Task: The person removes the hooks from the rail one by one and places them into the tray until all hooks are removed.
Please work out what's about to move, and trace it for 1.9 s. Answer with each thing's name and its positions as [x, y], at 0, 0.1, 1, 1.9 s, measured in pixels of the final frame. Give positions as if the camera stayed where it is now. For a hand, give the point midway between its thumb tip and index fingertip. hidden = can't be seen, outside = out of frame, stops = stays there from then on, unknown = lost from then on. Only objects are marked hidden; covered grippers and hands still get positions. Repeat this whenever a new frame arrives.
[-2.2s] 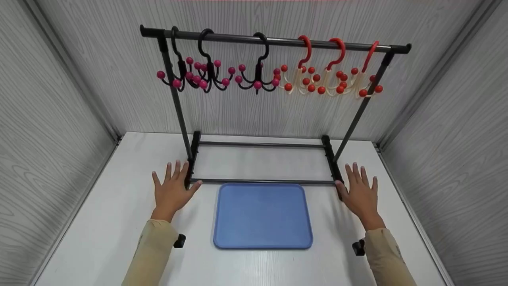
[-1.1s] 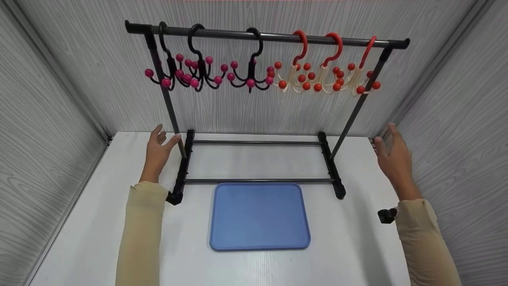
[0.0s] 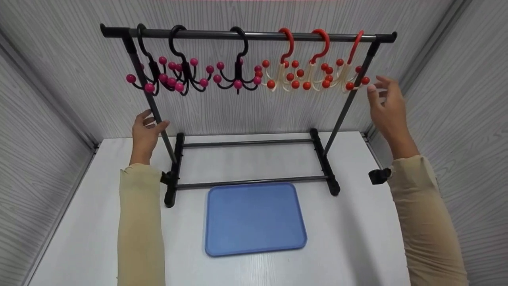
right hand: [369, 77] [366, 75] [347, 53] [346, 49]

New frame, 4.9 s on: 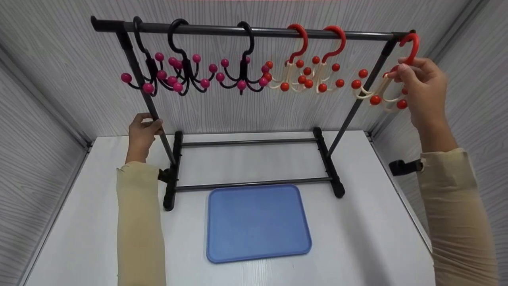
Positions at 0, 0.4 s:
red and cream multi-prong hook: [387, 80] [378, 95]
right hand: [395, 62] [383, 78]

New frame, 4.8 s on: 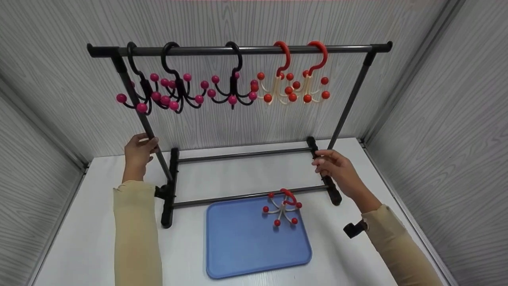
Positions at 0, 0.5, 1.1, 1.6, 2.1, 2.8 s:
right hand: [313, 154] [332, 109] [328, 76] [318, 63] [312, 62] [315, 56]

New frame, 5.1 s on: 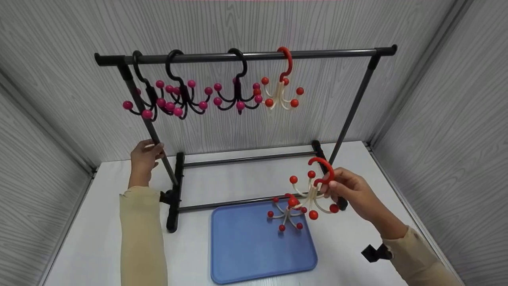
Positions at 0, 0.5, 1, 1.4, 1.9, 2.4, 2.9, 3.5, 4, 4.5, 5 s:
red and cream multi-prong hook: [314, 191] [304, 215] [300, 234] [297, 238] [295, 237] [293, 236] stops
right hand: [323, 180] [314, 204] [308, 222] [303, 227] [300, 226] [298, 227] [300, 225] [307, 216] [321, 177] [323, 125] [305, 90]

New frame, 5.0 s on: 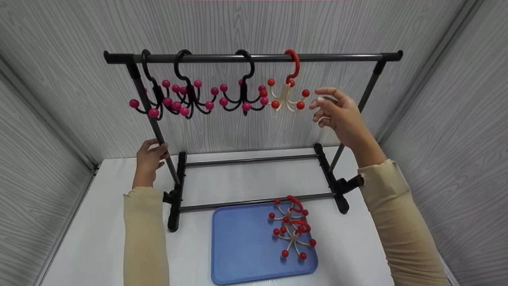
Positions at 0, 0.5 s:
right hand: [312, 93] [306, 65]

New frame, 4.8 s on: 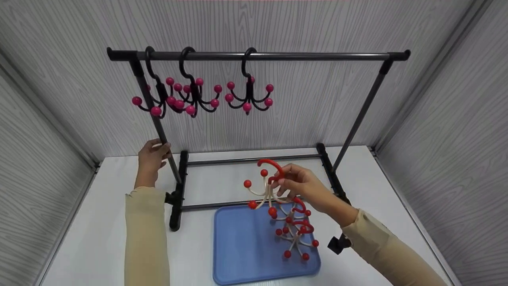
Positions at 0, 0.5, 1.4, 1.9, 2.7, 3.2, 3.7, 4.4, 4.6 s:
red and cream multi-prong hook: [269, 189] [260, 209] [259, 221] [261, 218] stops
right hand: [274, 177] [262, 198] [258, 211] [258, 211] [260, 211] [262, 212] [268, 211] [288, 172] [295, 155]

